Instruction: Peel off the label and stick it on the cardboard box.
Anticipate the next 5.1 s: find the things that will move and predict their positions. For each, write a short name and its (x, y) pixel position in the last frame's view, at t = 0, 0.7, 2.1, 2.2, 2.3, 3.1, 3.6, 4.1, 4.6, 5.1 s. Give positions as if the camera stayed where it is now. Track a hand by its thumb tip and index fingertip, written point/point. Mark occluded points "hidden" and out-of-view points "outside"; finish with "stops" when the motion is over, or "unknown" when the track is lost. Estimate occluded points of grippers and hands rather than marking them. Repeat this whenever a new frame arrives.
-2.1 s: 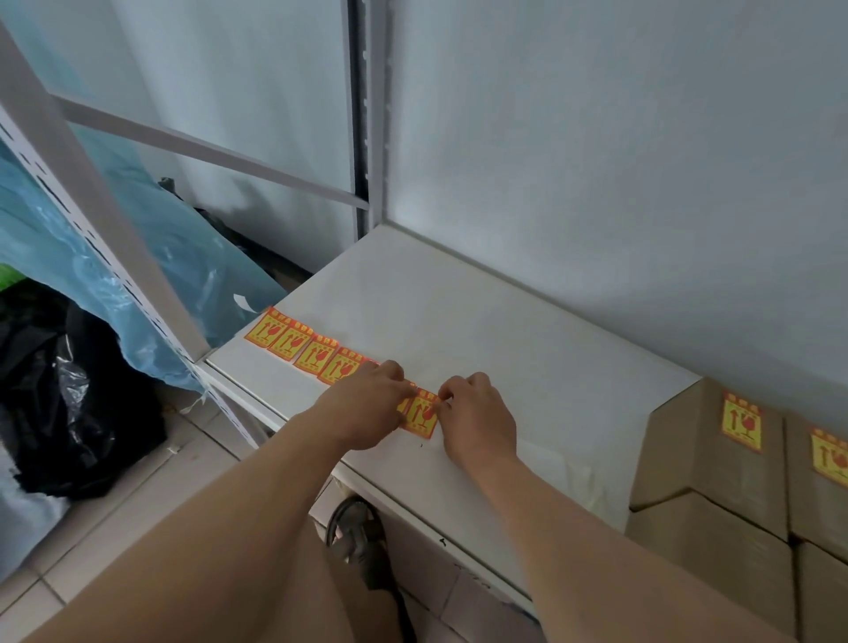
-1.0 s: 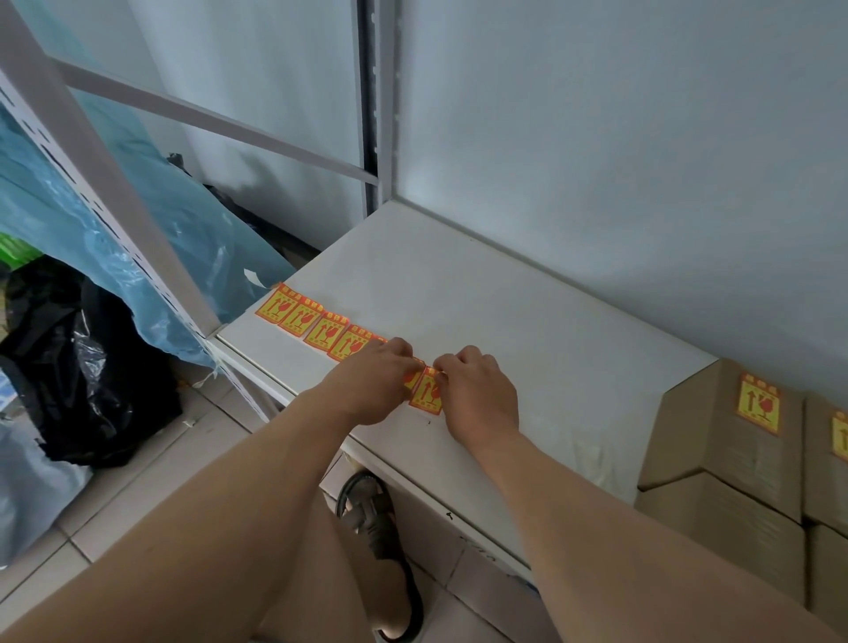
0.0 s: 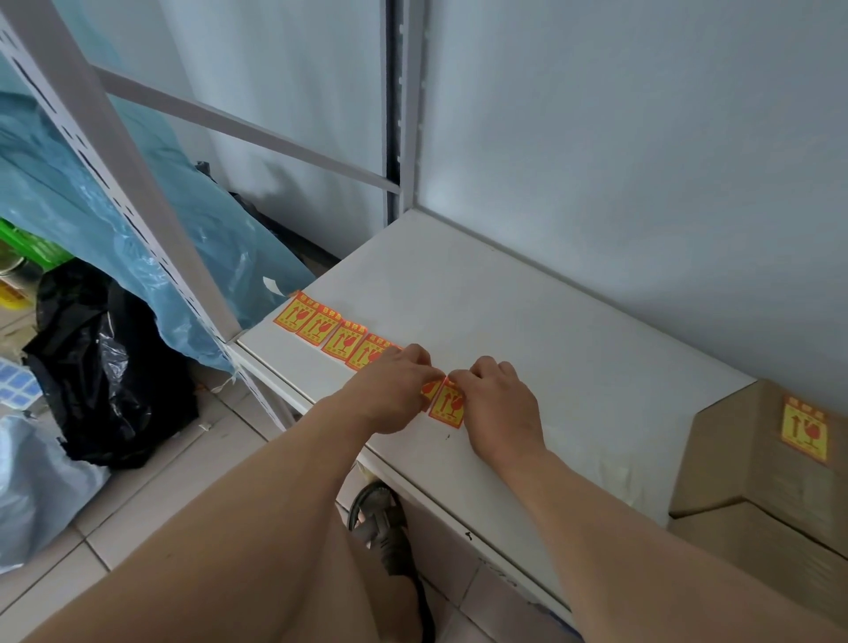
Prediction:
yellow and red fragile label: (449, 403) (449, 404) (450, 413) (452, 415) (463, 416) outside outside outside outside outside
left hand: (434, 395)/(448, 369) (432, 396)/(446, 370) (430, 397)/(445, 371) (430, 399)/(445, 371) (430, 399)/(445, 371) (818, 492)/(782, 439) outside outside outside outside
right hand: (465, 397)/(451, 370) (463, 393)/(455, 375) (468, 395)/(463, 394) (474, 399)/(467, 397) (483, 396)/(477, 396) outside outside outside outside outside

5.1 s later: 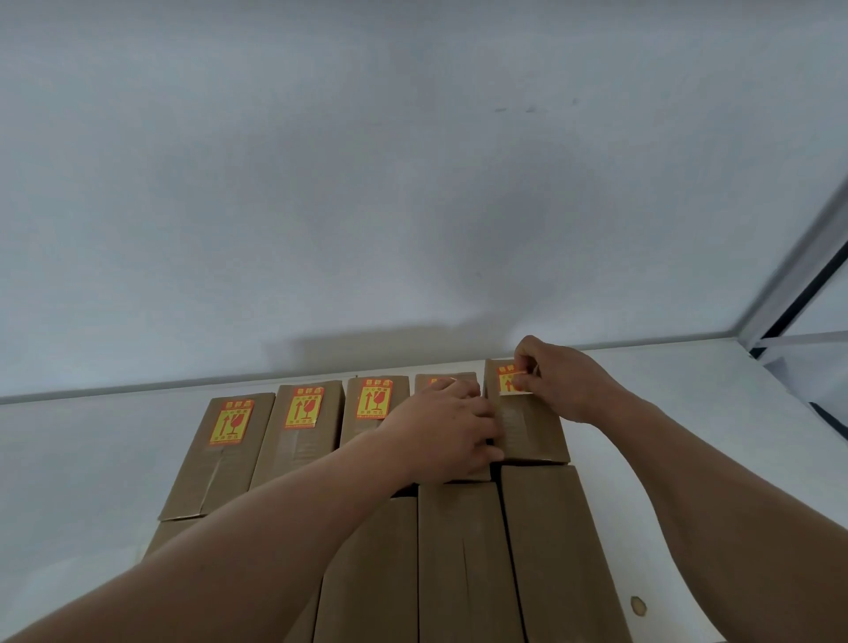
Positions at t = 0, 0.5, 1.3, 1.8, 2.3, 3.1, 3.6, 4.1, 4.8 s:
left hand: (504, 447)/(498, 426) (504, 445)/(496, 427) (500, 447)/(489, 428) (358, 425)/(349, 414) outside outside outside stops
right hand: (514, 377)/(522, 371) (514, 379)/(510, 369) (502, 392)/(503, 362) (414, 381)/(421, 381) outside/(20, 473) outside outside outside outside

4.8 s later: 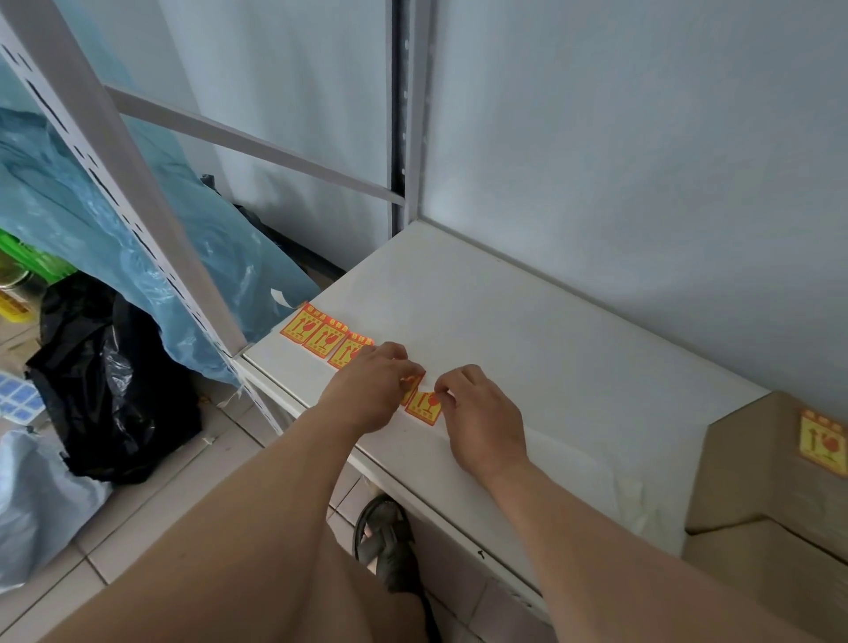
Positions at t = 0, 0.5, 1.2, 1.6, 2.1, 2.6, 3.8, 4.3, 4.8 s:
yellow and red fragile label: (424, 406) (433, 402) (605, 459) outside outside outside (822, 592) stops
left hand: (414, 384)/(426, 364) (414, 386)/(424, 368) (518, 417)/(511, 405) (762, 542)/(727, 513) (815, 583)/(756, 546) outside/(764, 561) outside/(778, 554) outside/(775, 549) outside/(774, 551)
right hand: (443, 389)/(438, 385) (462, 397)/(453, 401) (639, 437)/(628, 438) outside outside (842, 587)/(846, 569) (833, 609)/(809, 551) (808, 596)/(784, 529) outside/(827, 554)

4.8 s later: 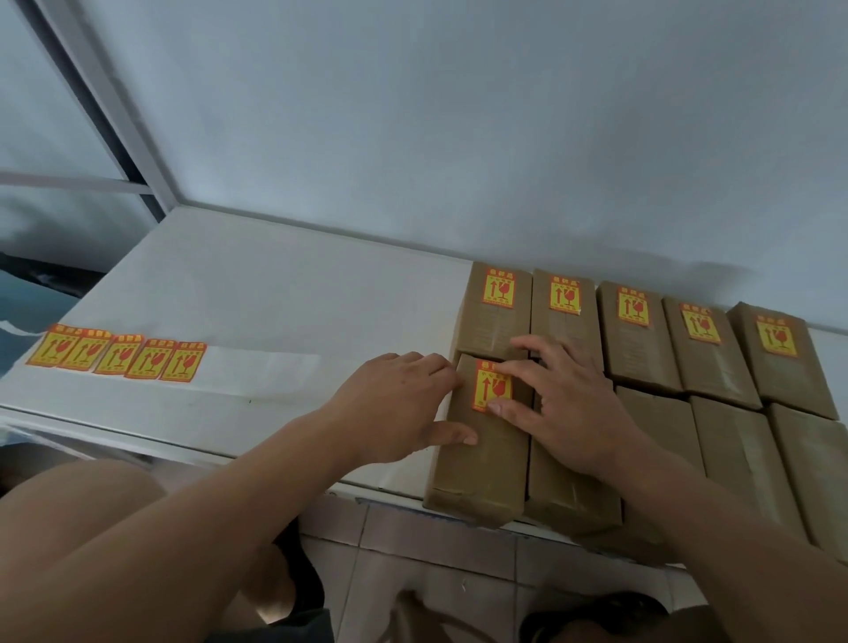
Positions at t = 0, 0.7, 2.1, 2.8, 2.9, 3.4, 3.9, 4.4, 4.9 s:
yellow and red fragile label: (184, 362) hidden (178, 365) (178, 365) (191, 364) (342, 367) (554, 399) (585, 401) (577, 396)
left hand: (481, 430)/(463, 374) (191, 366)/(188, 354) (155, 369)/(172, 338) (152, 372)/(173, 341) (151, 371)/(171, 341) (263, 364)/(265, 349) (486, 411)/(479, 386) (571, 455)/(544, 422) (570, 460)/(541, 424)
right hand: (493, 400)/(493, 361) (273, 350)/(280, 340) (182, 354)/(191, 342) (198, 349)/(200, 357) (212, 345)/(212, 353) (349, 342)/(353, 349) (559, 381)/(565, 385) (587, 389)/(593, 385) (572, 397)/(581, 382)

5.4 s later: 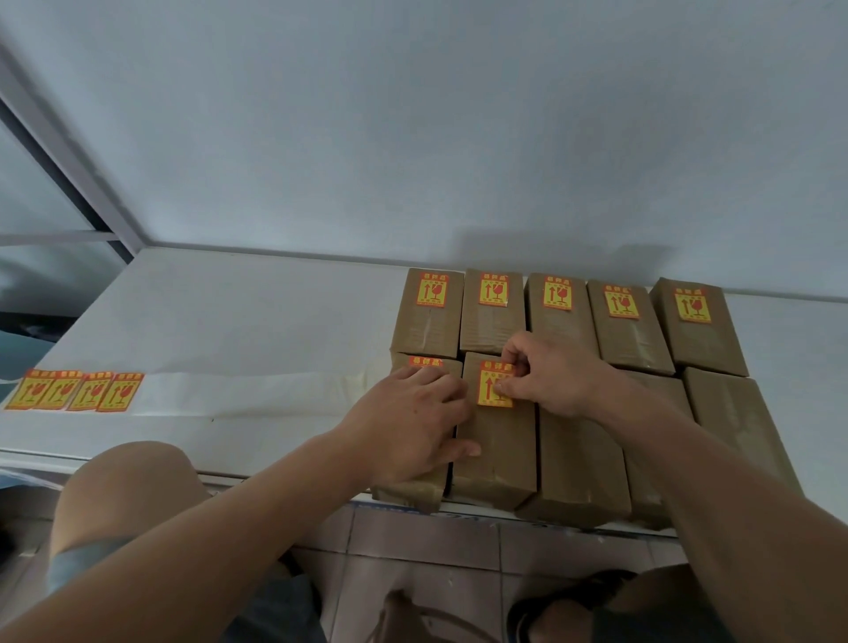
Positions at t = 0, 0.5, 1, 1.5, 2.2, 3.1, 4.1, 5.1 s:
left hand: (482, 438)/(466, 412) (479, 439)/(460, 412) (477, 437)/(458, 413) (478, 437)/(459, 414) (448, 420)/(437, 404) (105, 381)/(103, 374) (103, 395)/(111, 364) (102, 407)/(112, 371)
right hand: (489, 387)/(499, 363) (488, 394)/(487, 357) (474, 389)/(470, 357) (490, 400)/(495, 357) (473, 366)/(472, 357) (138, 374)/(149, 366) (124, 395)/(128, 366) (123, 374)/(129, 379)

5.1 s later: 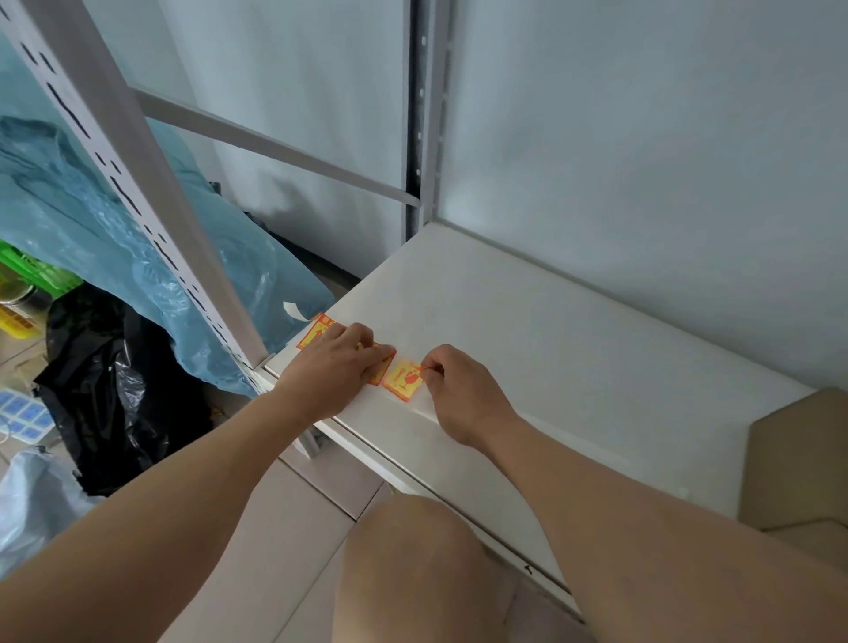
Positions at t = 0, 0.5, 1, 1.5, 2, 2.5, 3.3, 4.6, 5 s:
yellow and red fragile label: (404, 378) (657, 481) outside outside outside outside outside outside hidden
left hand: (375, 379)/(394, 345) (539, 403)/(525, 373) outside outside outside outside outside outside (636, 412)/(585, 392)
right hand: (428, 364)/(426, 370) (676, 450)/(660, 451) outside outside outside outside outside outside (745, 428)/(722, 413)

